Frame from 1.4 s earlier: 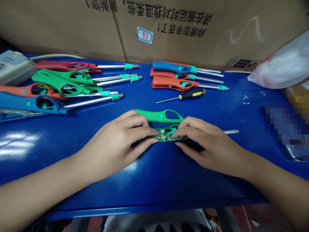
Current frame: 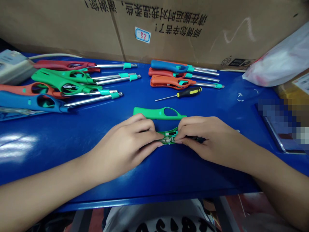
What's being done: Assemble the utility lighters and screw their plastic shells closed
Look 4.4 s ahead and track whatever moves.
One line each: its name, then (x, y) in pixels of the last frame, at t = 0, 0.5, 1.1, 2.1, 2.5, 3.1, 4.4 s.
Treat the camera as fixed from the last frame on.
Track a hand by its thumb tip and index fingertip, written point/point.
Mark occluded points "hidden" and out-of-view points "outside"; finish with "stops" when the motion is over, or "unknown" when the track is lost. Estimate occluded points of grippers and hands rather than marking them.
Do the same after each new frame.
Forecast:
left hand: (160, 144)/(165, 140) (161, 145)/(165, 141) (160, 145)/(165, 141) (150, 141)/(154, 136) (159, 142)/(166, 137) (155, 142)/(163, 139) (159, 142)/(165, 139)
right hand: (180, 137)/(177, 145) (181, 136)/(181, 146) (182, 134)/(182, 144) (187, 126)/(189, 129) (193, 135)/(190, 134) (210, 136)/(211, 131) (182, 132)/(182, 134)

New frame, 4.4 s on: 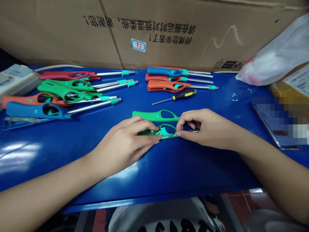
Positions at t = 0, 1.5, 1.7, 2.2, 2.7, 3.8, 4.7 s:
green plastic half shell: (156, 116) (156, 116) (156, 116) (156, 116) (160, 117) (158, 118) (158, 136)
left hand: (156, 143)/(163, 140) (142, 139)/(148, 136) (142, 141)/(148, 138) (141, 140)/(148, 137) (139, 124)/(144, 114) (143, 123)/(150, 115) (143, 147)/(149, 137)
right hand: (178, 133)/(179, 135) (181, 135)/(181, 137) (181, 134)/(180, 136) (180, 131)/(179, 135) (178, 121)/(177, 118) (173, 122)/(171, 122) (181, 144)/(182, 143)

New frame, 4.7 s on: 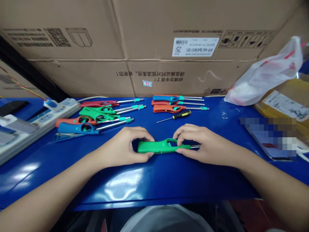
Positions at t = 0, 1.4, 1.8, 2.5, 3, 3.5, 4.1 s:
green utility lighter body with metal nozzle: (169, 150) (170, 151) (170, 148) (169, 143) (169, 143) (168, 140) (173, 135)
green plastic half shell: (162, 146) (163, 149) (164, 147) (163, 141) (163, 141) (162, 138) (165, 133)
left hand: (151, 153)/(155, 146) (154, 158)/(159, 148) (156, 155)/(157, 147) (156, 149)/(157, 142) (155, 149)/(157, 143) (154, 145)/(157, 140) (153, 143)/(156, 137)
right hand: (178, 151)/(180, 150) (179, 152)/(179, 150) (178, 150)/(177, 149) (178, 141)/(176, 141) (178, 142)/(177, 142) (180, 140)/(179, 138) (184, 134)/(182, 133)

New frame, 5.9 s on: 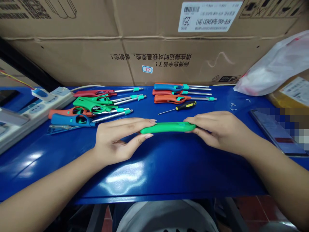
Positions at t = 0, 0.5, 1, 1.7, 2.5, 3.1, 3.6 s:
green utility lighter body with metal nozzle: (177, 128) (173, 137) (167, 143) (168, 133) (173, 142) (171, 134) (169, 131)
green plastic half shell: (168, 126) (165, 135) (164, 140) (162, 130) (166, 139) (163, 133) (161, 130)
left hand: (151, 135)/(156, 128) (160, 144)/(165, 131) (161, 148)/(164, 139) (160, 137)/(158, 138) (161, 141)/(161, 140) (157, 136)/(157, 135) (159, 134)/(157, 131)
right hand: (193, 128)/(185, 123) (183, 132)/(177, 125) (172, 148)/(167, 136) (177, 134)/(177, 132) (185, 134)/(187, 139) (189, 135)/(191, 138) (186, 133)/(186, 135)

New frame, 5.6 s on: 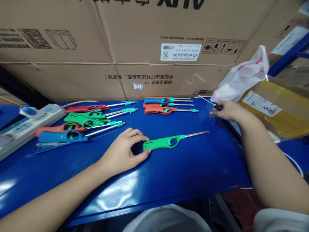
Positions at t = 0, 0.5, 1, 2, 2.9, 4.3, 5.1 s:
green utility lighter body with metal nozzle: (171, 142) (171, 142) (172, 142) (174, 144) (157, 149) stops
black and yellow screwdriver: (216, 106) (212, 107) (212, 107) (213, 101) (165, 131) (169, 133) (164, 118)
tiny silver screw: hidden hidden hidden hidden hidden (151, 142) (145, 135)
left hand: (150, 149)/(151, 142) (151, 149)/(152, 143) (151, 150)/(152, 143) (152, 152)/(154, 145) (156, 150)/(152, 150) (153, 146)/(153, 140) (146, 136)/(144, 135)
right hand: (210, 111)/(212, 109) (208, 115)/(212, 115) (210, 116)/(212, 115) (206, 111)/(208, 111) (147, 147)/(153, 145) (152, 143)/(155, 146) (161, 129)/(166, 124)

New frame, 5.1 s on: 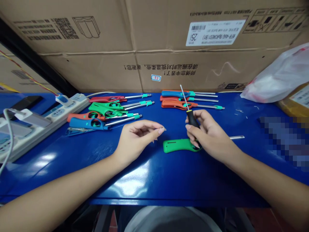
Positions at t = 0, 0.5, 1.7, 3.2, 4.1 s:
green utility lighter body with metal nozzle: (188, 145) (188, 145) (188, 145) (194, 148) (187, 149)
black and yellow screwdriver: (190, 113) (202, 119) (198, 128) (200, 128) (191, 149)
tiny silver screw: (165, 130) (167, 136) (167, 139) (169, 150) hidden
left hand: (166, 131)/(163, 129) (169, 138)/(165, 128) (165, 139)/(167, 133) (174, 159)/(176, 146) (175, 159)/(176, 146)
right hand: (182, 125)/(188, 120) (204, 108)/(206, 116) (197, 112)/(200, 125) (202, 107)/(201, 122) (187, 148)/(189, 153)

